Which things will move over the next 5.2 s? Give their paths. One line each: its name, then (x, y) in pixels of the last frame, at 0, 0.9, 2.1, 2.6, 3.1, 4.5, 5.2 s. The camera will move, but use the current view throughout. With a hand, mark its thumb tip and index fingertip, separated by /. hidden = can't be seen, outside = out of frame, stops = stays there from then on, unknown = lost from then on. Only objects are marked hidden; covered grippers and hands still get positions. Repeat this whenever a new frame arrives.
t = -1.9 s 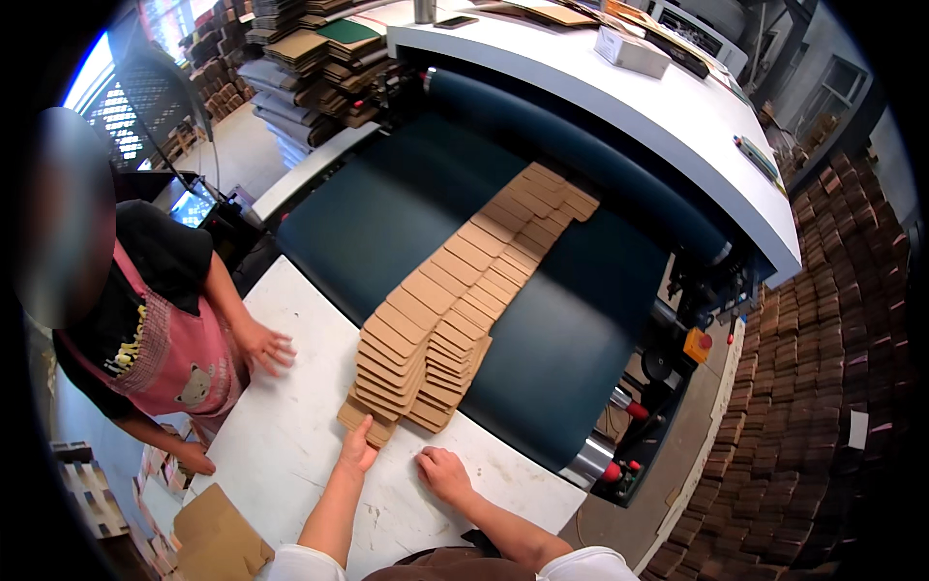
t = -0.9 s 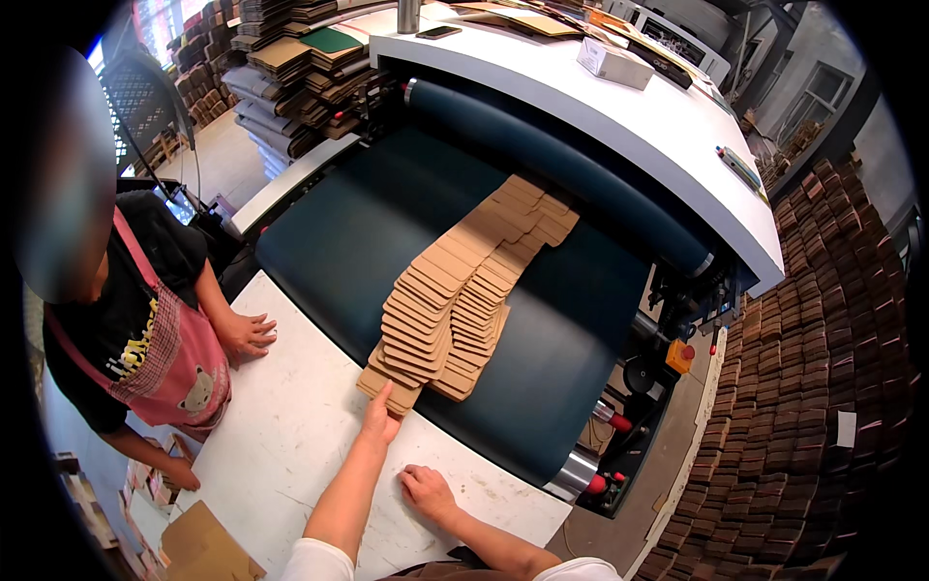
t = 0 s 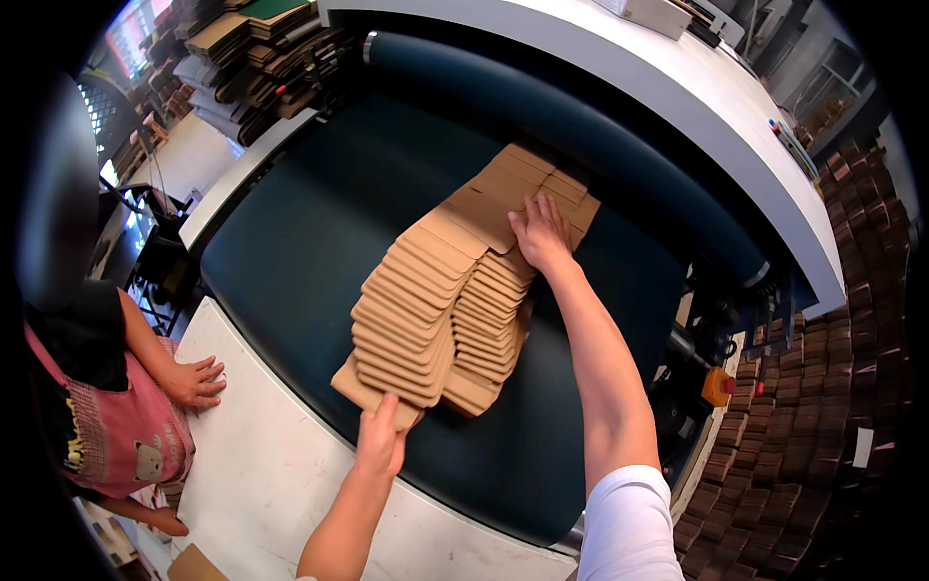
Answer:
stack of brown cardboard box blanks: (447, 302) (449, 315) outside outside outside (434, 569) (446, 559)
left hand: (393, 392)/(400, 378) (437, 439)/(396, 334) outside outside outside outside outside
right hand: (514, 216)/(532, 198) (496, 301)/(486, 286) outside outside outside (303, 428)/(291, 423) (322, 441)/(304, 435)

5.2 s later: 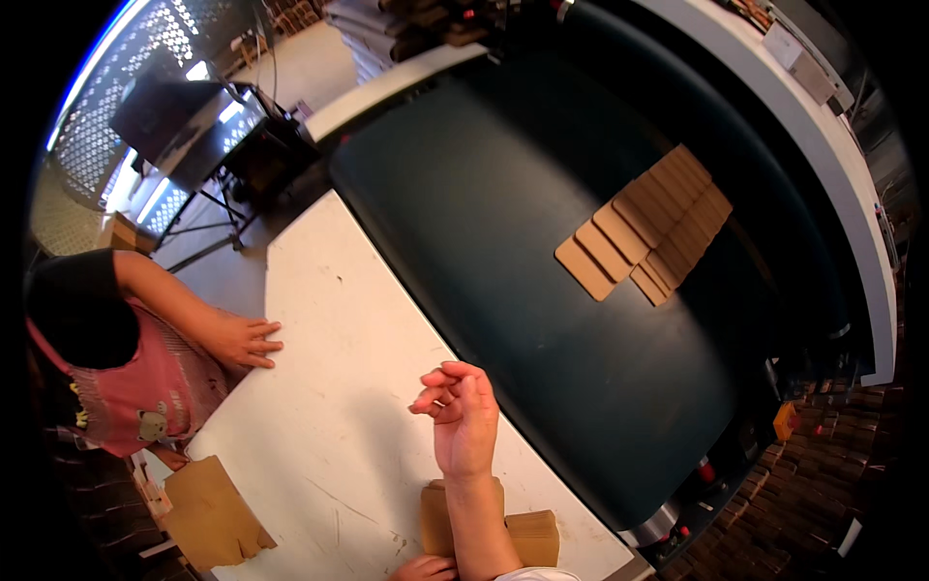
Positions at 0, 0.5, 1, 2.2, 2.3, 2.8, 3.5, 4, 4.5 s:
stack of brown cardboard box blanks: (511, 530) (486, 569) (505, 539) (216, 519) (210, 518) (202, 526) (215, 529) hidden hidden
left hand: outside/(459, 571) (466, 573)/(477, 562) (477, 570)/(477, 557) (193, 509)/(210, 501) (186, 508)/(199, 503) (236, 562)/(218, 558) outside outside outside
right hand: (475, 380)/(450, 370) (590, 469)/(571, 462) (582, 494)/(571, 504) (213, 515)/(229, 483) (209, 514)/(220, 481) (234, 505)/(238, 485) outside outside outside

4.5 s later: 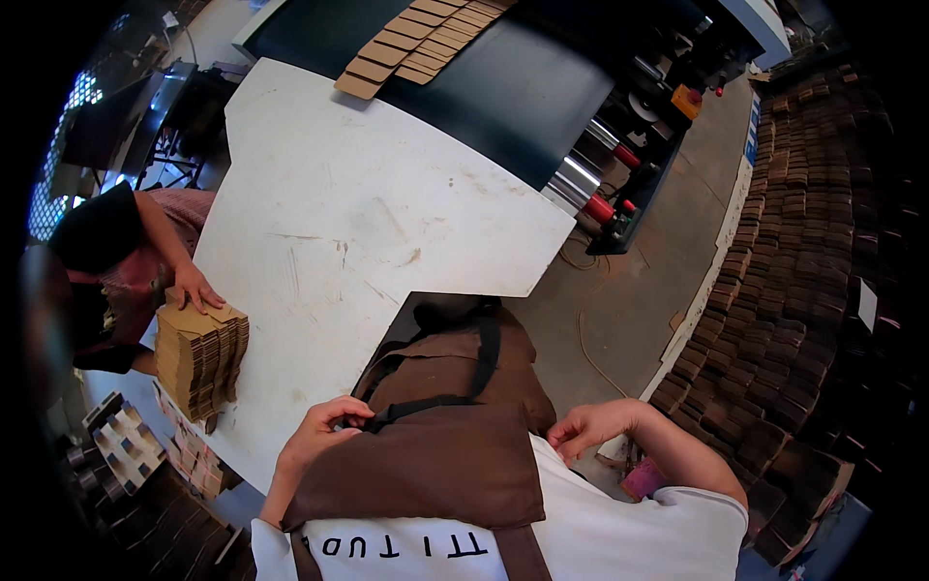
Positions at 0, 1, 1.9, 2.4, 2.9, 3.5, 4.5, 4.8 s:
stack of brown cardboard box blanks: (417, 39) (417, 39) (417, 39) (417, 39) (417, 39) (417, 39) (433, 20) (424, 18)
left hand: (360, 433)/(370, 414) (395, 458)/(400, 460) (398, 452)/(404, 454) (403, 458)/(408, 459) (402, 460)/(408, 460) (334, 370)/(341, 375) (345, 161)/(351, 168) (353, 153)/(356, 160)
right hand: (556, 464)/(558, 466) (545, 404)/(544, 398) (566, 397)/(564, 396) (573, 394)/(571, 396) (577, 390)/(574, 393) (579, 360)/(579, 365) (465, 214)/(455, 192) (469, 214)/(459, 193)

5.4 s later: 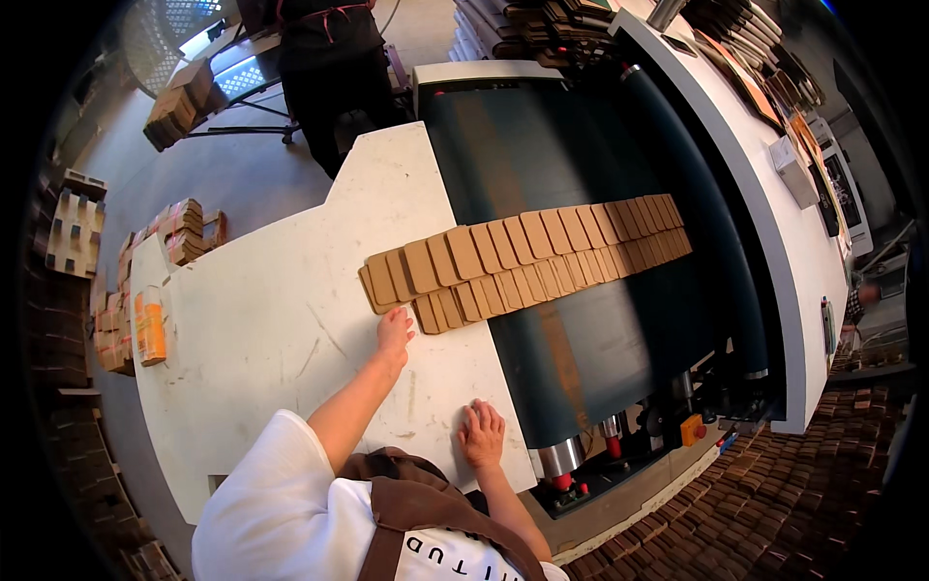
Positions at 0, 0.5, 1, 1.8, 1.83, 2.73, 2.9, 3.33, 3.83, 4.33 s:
stack of brown cardboard box blanks: (515, 264) (555, 258) (591, 244) (591, 241) (593, 242) (588, 246) (580, 248) (584, 263) (577, 262) (585, 261)
left hand: (403, 311)/(402, 310) (413, 291)/(418, 290) (508, 269)/(510, 259) (523, 266)/(524, 258) (523, 266)/(524, 259) (505, 270)/(504, 261) (499, 272)/(498, 268) (476, 270)/(482, 266) (459, 273)/(465, 271) (455, 273)/(464, 271)

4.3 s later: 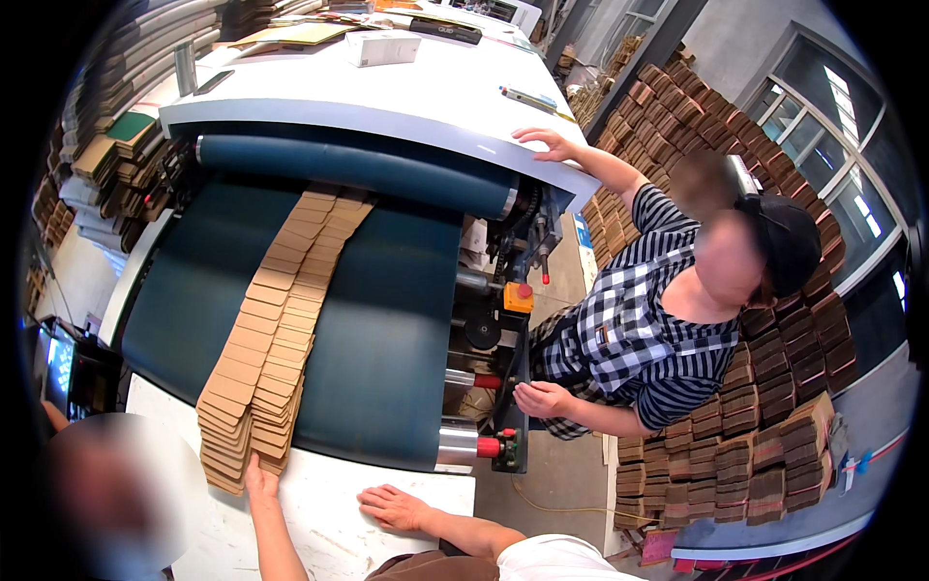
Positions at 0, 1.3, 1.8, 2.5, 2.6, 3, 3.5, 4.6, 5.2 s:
stack of brown cardboard box blanks: (266, 363) (265, 369) (268, 334) (278, 332) (277, 331) (280, 334) (278, 333) (278, 328) (249, 391)
left hand: (252, 450)/(255, 440) (251, 468)/(255, 459) (256, 406)/(256, 396) (265, 394)/(268, 385) (264, 397)/(266, 389) (260, 417)/(264, 407) (264, 416)/(264, 402) (276, 380)/(270, 371) (257, 464)/(246, 444)

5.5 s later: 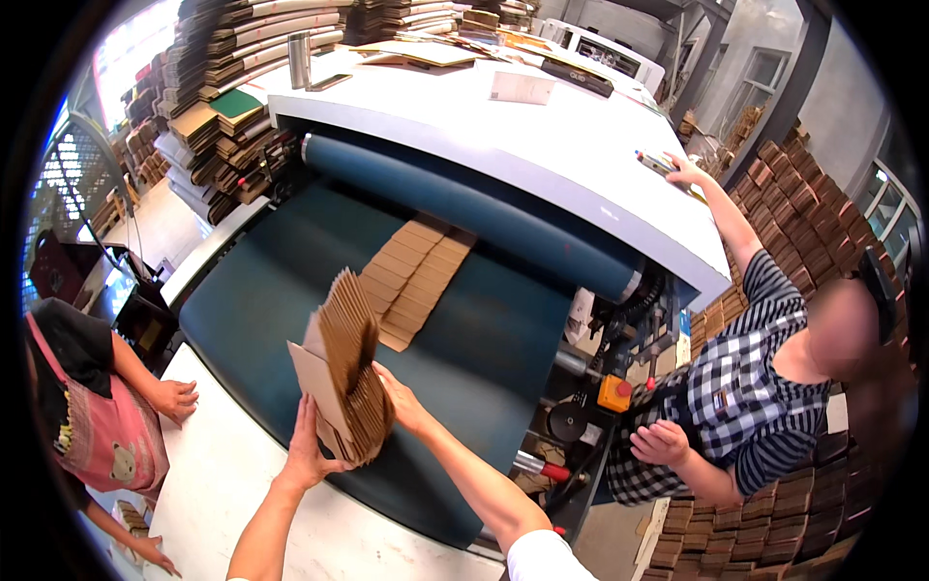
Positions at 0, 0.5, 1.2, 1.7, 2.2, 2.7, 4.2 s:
stack of brown cardboard box blanks: (343, 375) outside outside outside outside outside outside
left hand: (356, 472)/(310, 396) outside/(235, 566) outside outside outside outside outside
right hand: (379, 379)/(369, 363) (280, 543)/(304, 548) outside outside outside outside (222, 463)/(216, 459)

